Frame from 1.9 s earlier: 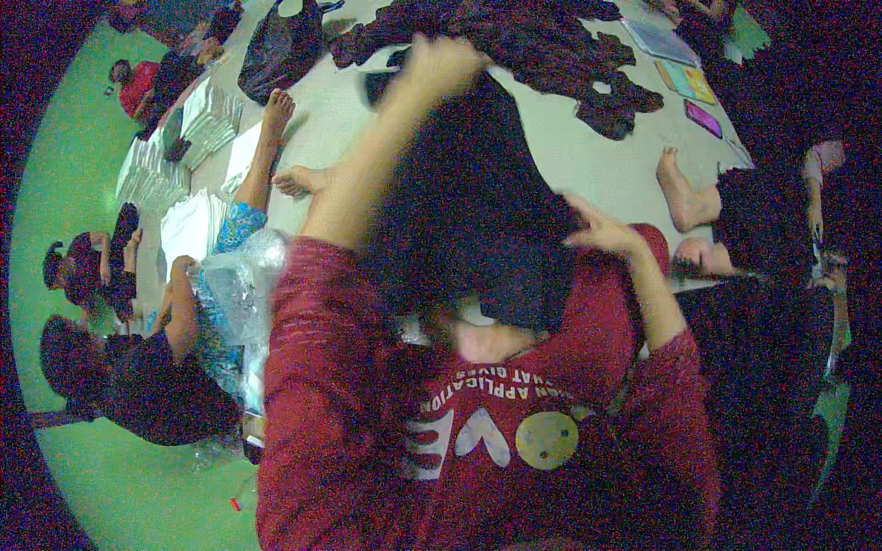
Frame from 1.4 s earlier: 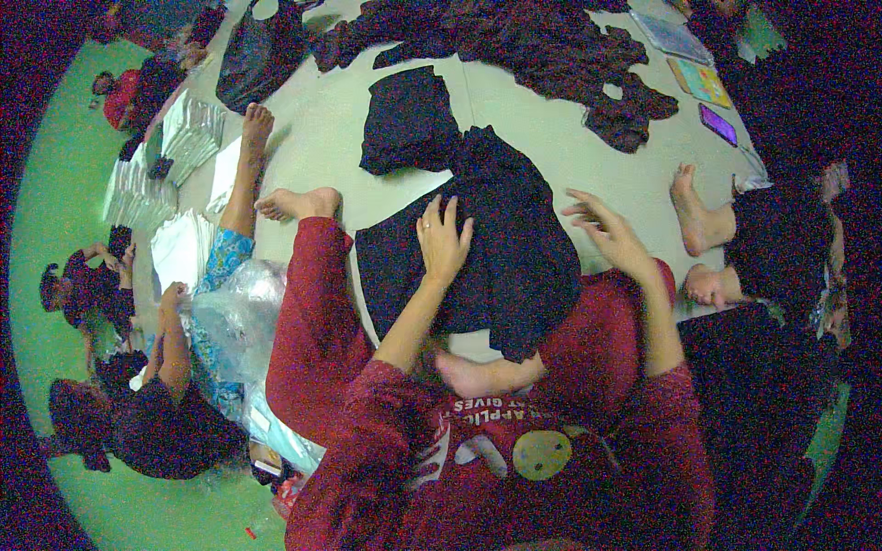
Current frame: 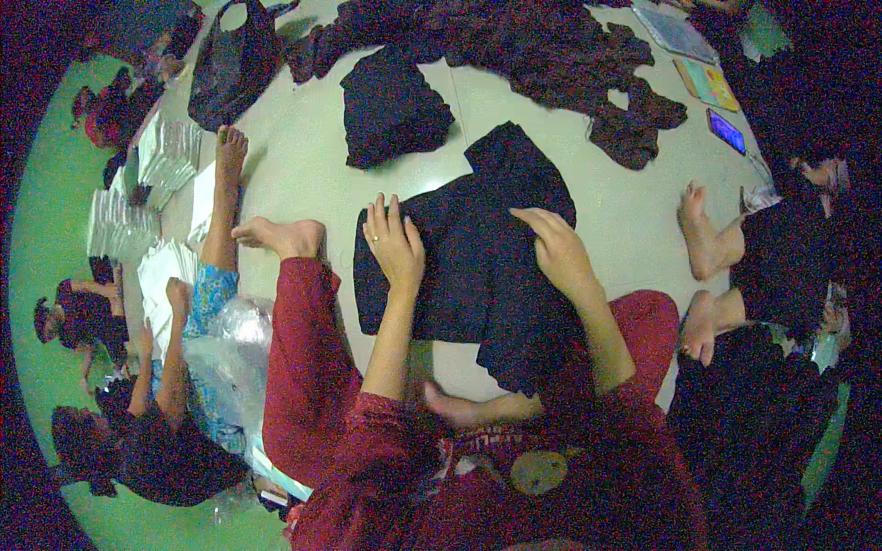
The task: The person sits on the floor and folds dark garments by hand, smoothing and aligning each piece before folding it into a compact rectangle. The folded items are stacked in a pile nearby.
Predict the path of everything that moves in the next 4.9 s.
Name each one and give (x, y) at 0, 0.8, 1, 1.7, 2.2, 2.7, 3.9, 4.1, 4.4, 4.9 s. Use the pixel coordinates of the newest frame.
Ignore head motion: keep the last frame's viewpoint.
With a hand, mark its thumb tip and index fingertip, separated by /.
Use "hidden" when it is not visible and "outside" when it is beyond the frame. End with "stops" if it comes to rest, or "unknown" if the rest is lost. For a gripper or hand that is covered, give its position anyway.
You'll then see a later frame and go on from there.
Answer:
black short-sleeved shirt: (475, 262) (469, 240) (469, 242) (474, 231) (474, 231) (470, 230) (482, 238) stops
left hand: (411, 218)/(393, 198) (555, 341)/(565, 316) (528, 339)/(539, 319) (483, 398)/(466, 398) (490, 392)/(486, 388) (588, 260)/(575, 224) (400, 211)/(375, 192) (373, 226)/(341, 215) (409, 279)/(379, 256) (531, 353)/(539, 338)
right hand: (539, 240)/(519, 216) (603, 229)/(591, 197) (620, 273)/(613, 237) (606, 329)/(598, 295) (585, 307)/(577, 279) (627, 258)/(619, 227) (546, 226)/(531, 204) (552, 222)/(535, 199) (549, 263)/(530, 242) (569, 269)/(555, 239)

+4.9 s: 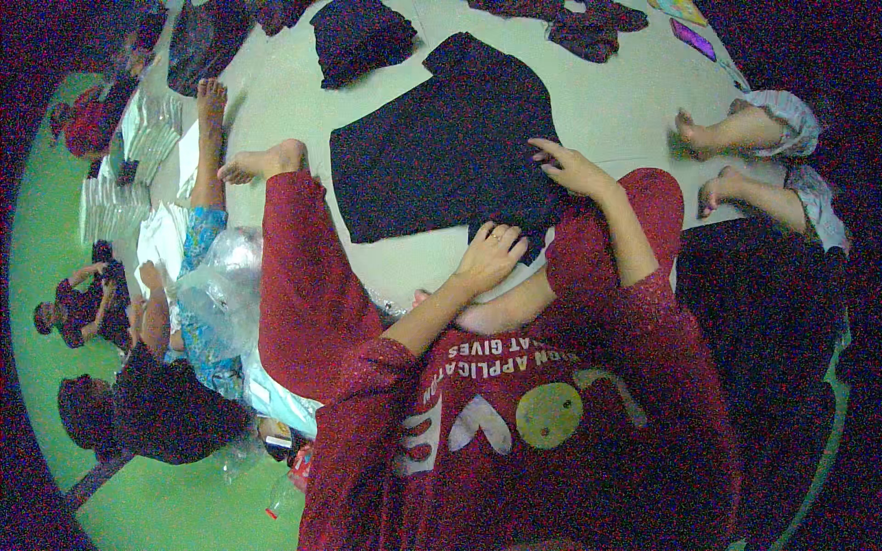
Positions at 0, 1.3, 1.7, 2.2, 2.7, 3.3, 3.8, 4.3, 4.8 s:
black short-sleeved shirt: (455, 152) (467, 146) (464, 153) (463, 153) (465, 154) (462, 154) (469, 136) stops
left hand: (515, 259)/(522, 243) (512, 198)/(507, 167) (442, 223)/(443, 208) (363, 241)/(367, 229) (357, 184)/(348, 180) (347, 185)/(336, 177) (564, 182)/(565, 155) (387, 190)/(365, 172) (260, 143)/(233, 138)
right hand: (546, 173)/(529, 145) (544, 242)/(517, 230) (560, 242)/(528, 227) (561, 242)/(530, 227) (551, 113)/(532, 87) (555, 177)/(540, 149) (606, 117)/(592, 90) (547, 184)/(523, 169) (547, 184)/(524, 167)

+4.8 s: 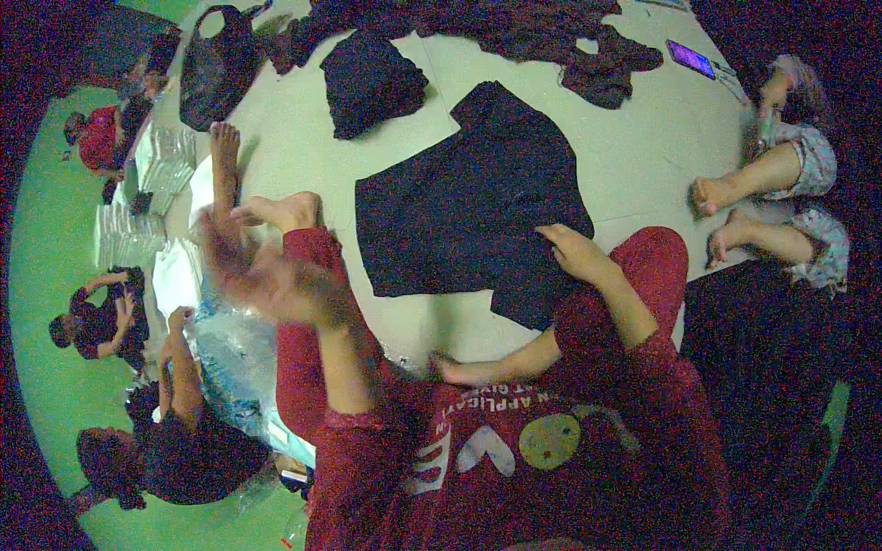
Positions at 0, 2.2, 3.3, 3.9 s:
left hand: (288, 217)/(260, 206) (459, 68)/(458, 77) (514, 195)/(524, 170) (420, 175)/(423, 159)
right hand: (558, 248)/(538, 229) (574, 196)/(555, 171) (576, 178)/(565, 148) (536, 167)/(507, 148)

